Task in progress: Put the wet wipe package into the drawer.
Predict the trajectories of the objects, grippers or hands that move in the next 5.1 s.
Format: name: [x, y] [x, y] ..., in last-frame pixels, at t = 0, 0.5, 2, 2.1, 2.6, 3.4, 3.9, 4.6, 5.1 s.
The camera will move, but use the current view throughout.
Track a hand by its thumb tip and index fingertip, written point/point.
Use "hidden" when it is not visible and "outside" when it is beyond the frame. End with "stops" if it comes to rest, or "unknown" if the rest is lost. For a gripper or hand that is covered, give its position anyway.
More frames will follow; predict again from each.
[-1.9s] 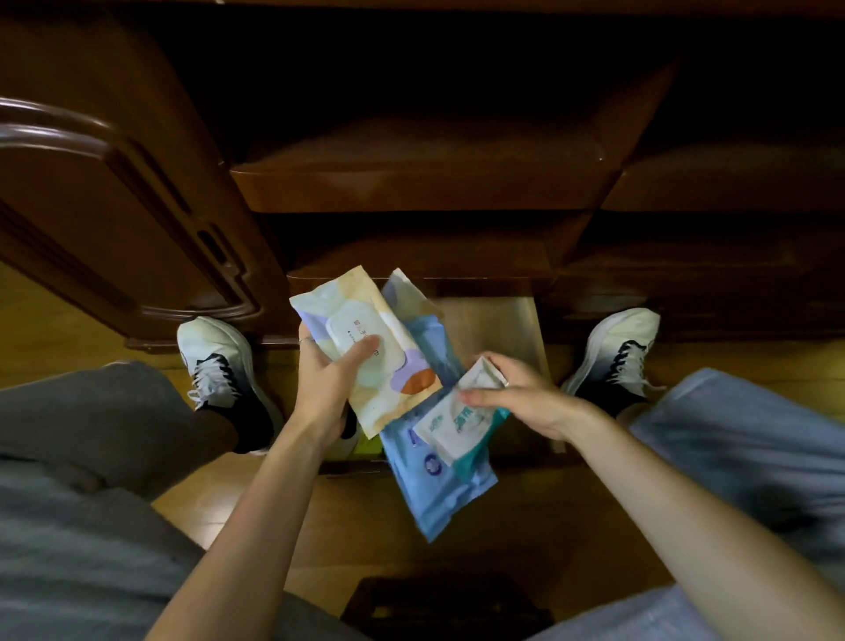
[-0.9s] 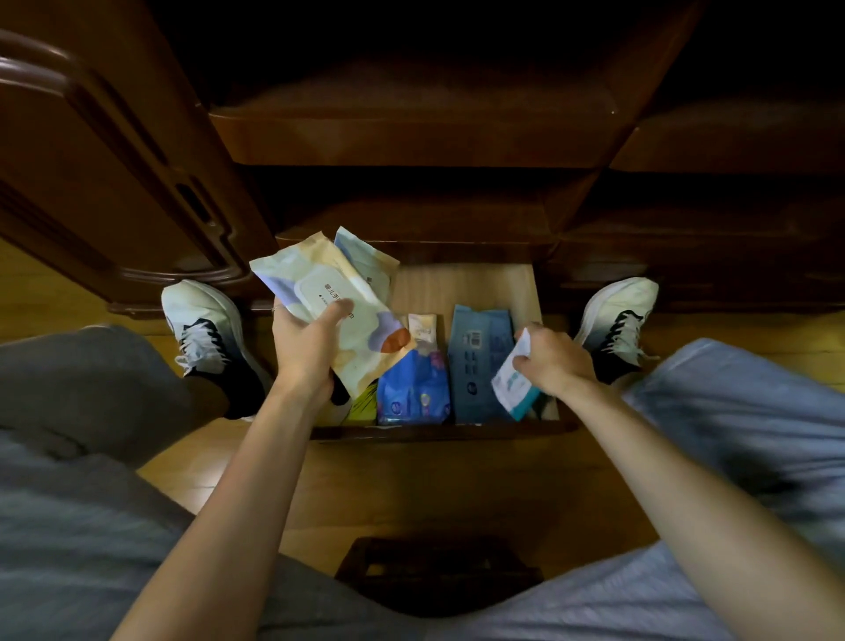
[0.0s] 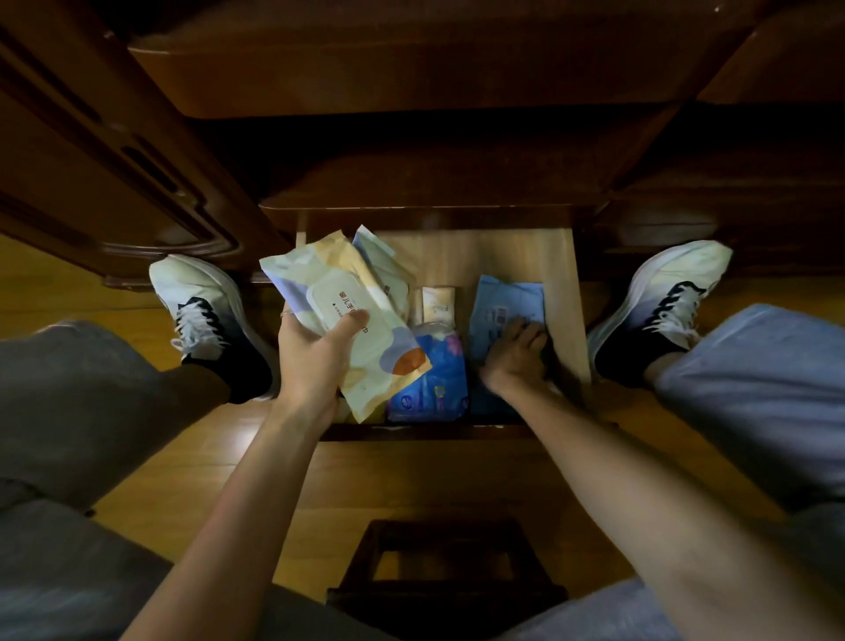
light blue wet wipe pack: [506, 337] [518, 327] [504, 347] [505, 349] [536, 293] stops
small white and teal wipe pack: [537, 380] [550, 376] hidden hidden [502, 386] [548, 407] [593, 394] [610, 415] [594, 416]
pastel patterned wipe pack with white lid: [346, 321] [360, 305] [366, 319] [369, 321] [402, 334] [394, 339] [491, 344] [513, 353] [517, 360]
pale pastel wipe pack: [383, 271] [385, 260] [401, 266] [403, 269] [443, 267] [513, 347] hidden hidden hidden
left hand: [363, 314]/[346, 291] [367, 300]/[338, 274] [384, 310]/[361, 283] [386, 313]/[355, 287] [389, 309]/[394, 300] [377, 314]/[368, 311] [467, 329]/[467, 322] [518, 339]/[488, 328] [533, 329]/[509, 268]
right hand: [472, 363]/[525, 320] [536, 327]/[558, 299] [522, 363]/[518, 318] [519, 344]/[519, 306] [430, 310]/[441, 323] [531, 347]/[536, 339] [532, 324]/[523, 338] [557, 358]/[579, 346] [561, 358]/[580, 346]

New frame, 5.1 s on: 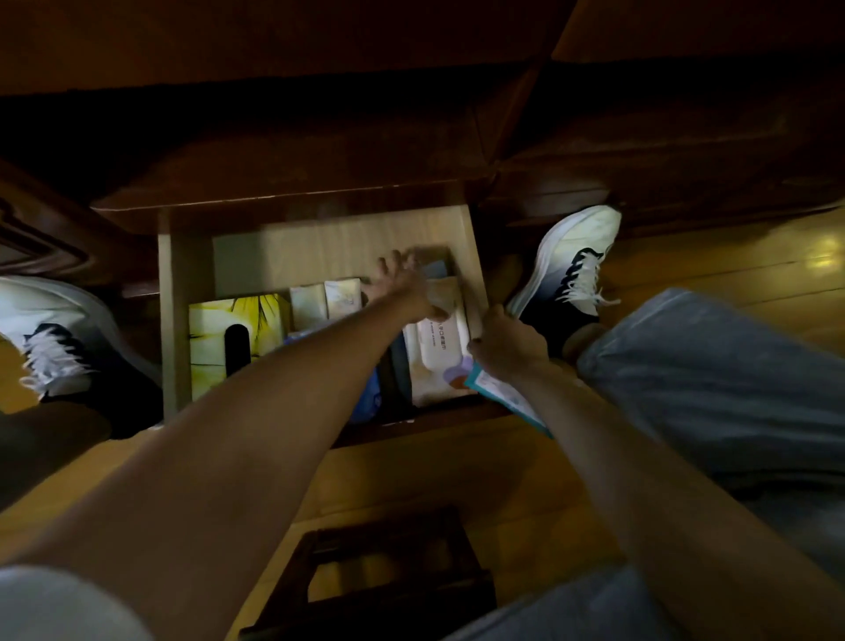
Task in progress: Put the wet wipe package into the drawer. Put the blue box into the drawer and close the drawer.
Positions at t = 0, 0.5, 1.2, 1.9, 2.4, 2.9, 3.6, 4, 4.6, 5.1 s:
small white and teal wipe pack: [506, 395] [500, 347] [430, 313] [433, 330] [447, 355] [451, 360] [447, 394] [447, 394] hidden hidden
pastel patterned wipe pack with white lid: [440, 344] [441, 347] [431, 301] [431, 301] [431, 301] [431, 301] [431, 301] [431, 301] hidden hidden
left hand: [443, 314]/[413, 252] [458, 294]/[436, 260] [410, 307]/[404, 307] [416, 322]/[409, 319] [428, 346]/[422, 341] [447, 354]/[395, 308] [363, 217]/[375, 185] unknown
right hand: [473, 339]/[490, 325] [498, 248]/[502, 263] [458, 267]/[443, 267] [455, 308]/[460, 278] [482, 317]/[489, 289] [485, 318]/[490, 292] [466, 280]/[484, 227] unknown

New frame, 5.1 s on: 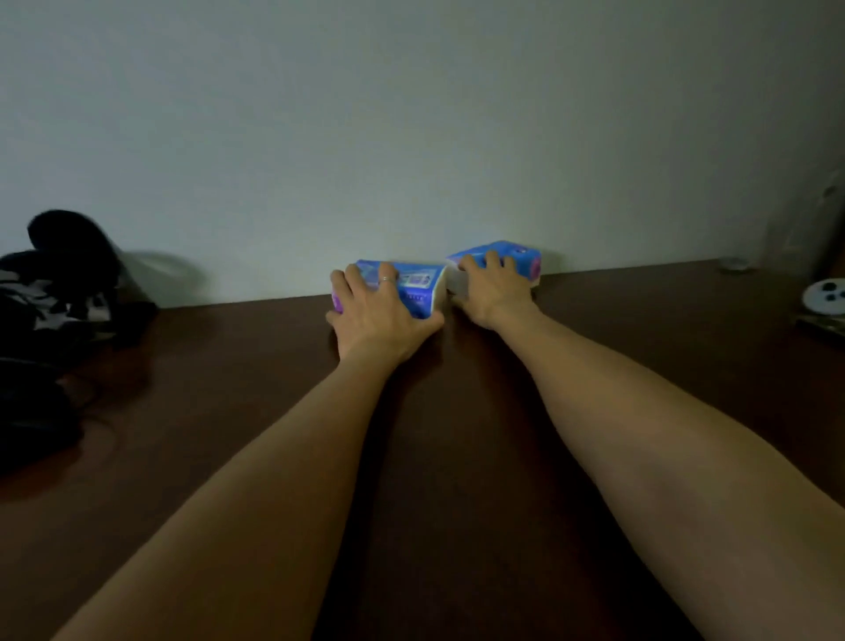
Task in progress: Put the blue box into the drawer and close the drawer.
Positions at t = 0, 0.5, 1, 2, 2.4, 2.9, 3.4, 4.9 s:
blue tissue box: [396, 289] [377, 310] [386, 303] [395, 348] [391, 333] [348, 406] [270, 558] outside
blue tissue box: [498, 266] [554, 267] [549, 303] [722, 541] [632, 450] [578, 383] [639, 472] outside
left hand: [442, 312]/[391, 277] [420, 350]/[341, 294] [421, 343]/[369, 267] [381, 349]/[349, 278] [462, 261]/[429, 223] [404, 292]/[361, 324] outside/[307, 382] outside
right hand: [460, 299]/[467, 267] [543, 280]/[553, 294] [533, 223]/[537, 222] [613, 350]/[628, 318] [536, 325]/[567, 380] [499, 316]/[533, 344] [452, 495]/[542, 348] outside

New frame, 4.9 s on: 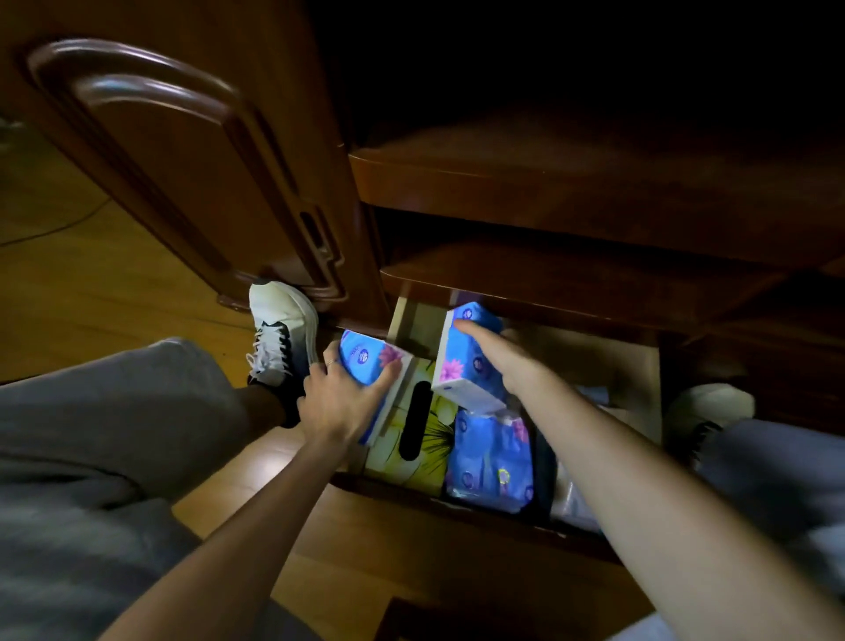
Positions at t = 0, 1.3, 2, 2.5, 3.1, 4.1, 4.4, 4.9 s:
blue tissue box: [367, 379] [368, 376] [370, 378] [368, 378] [481, 371] [488, 336] stops
blue tissue box: [471, 357] [428, 331] stops
crumpled blue soft tissue pack: [491, 459] [491, 459] [491, 459] [491, 459] [491, 459] [491, 459] [491, 459] [539, 476]
left hand: [398, 359]/[334, 343] [390, 354]/[331, 342] [395, 359]/[331, 342] [394, 362]/[333, 341] [423, 350]/[427, 349] [433, 432]/[422, 376] [439, 438]/[424, 384] [439, 441]/[424, 384]
right hand: [453, 319]/[476, 335] [442, 343]/[454, 333] [435, 342]/[434, 323] [430, 353]/[430, 345] [491, 351]/[480, 366] [499, 330]/[517, 328] [501, 335]/[516, 330] [527, 426]/[522, 393]

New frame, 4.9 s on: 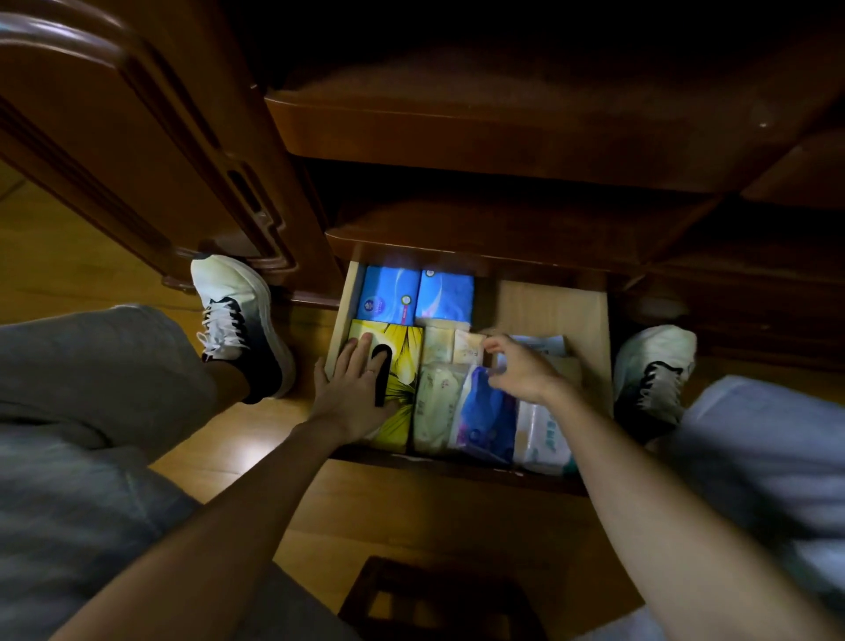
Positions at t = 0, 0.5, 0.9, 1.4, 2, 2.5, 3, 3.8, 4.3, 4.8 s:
crumpled blue soft tissue pack: [486, 415] [453, 398] [455, 414] [451, 412] [455, 411] [447, 417] [457, 336] stops
wooden drawer: [469, 370] [469, 370] [469, 370] [469, 370] [469, 370] [469, 370] [465, 376] [467, 334] [468, 334] [472, 298]
left hand: [400, 400]/[382, 347] [406, 383]/[395, 356] [419, 427]/[426, 373] [433, 436]/[432, 388] [426, 403]/[432, 378] [426, 431]/[426, 402] [374, 450]/[384, 444] [382, 379]/[406, 356] [384, 352]/[362, 357] [418, 340]/[362, 295]
right hand: [486, 379]/[481, 348] [455, 343]/[451, 342] [455, 388]/[452, 328] [457, 435]/[446, 359] [463, 415]/[445, 358] [461, 422]/[452, 359] [504, 481]/[498, 466] [497, 396]/[498, 378] [565, 371]/[595, 400] [518, 334]/[595, 330]

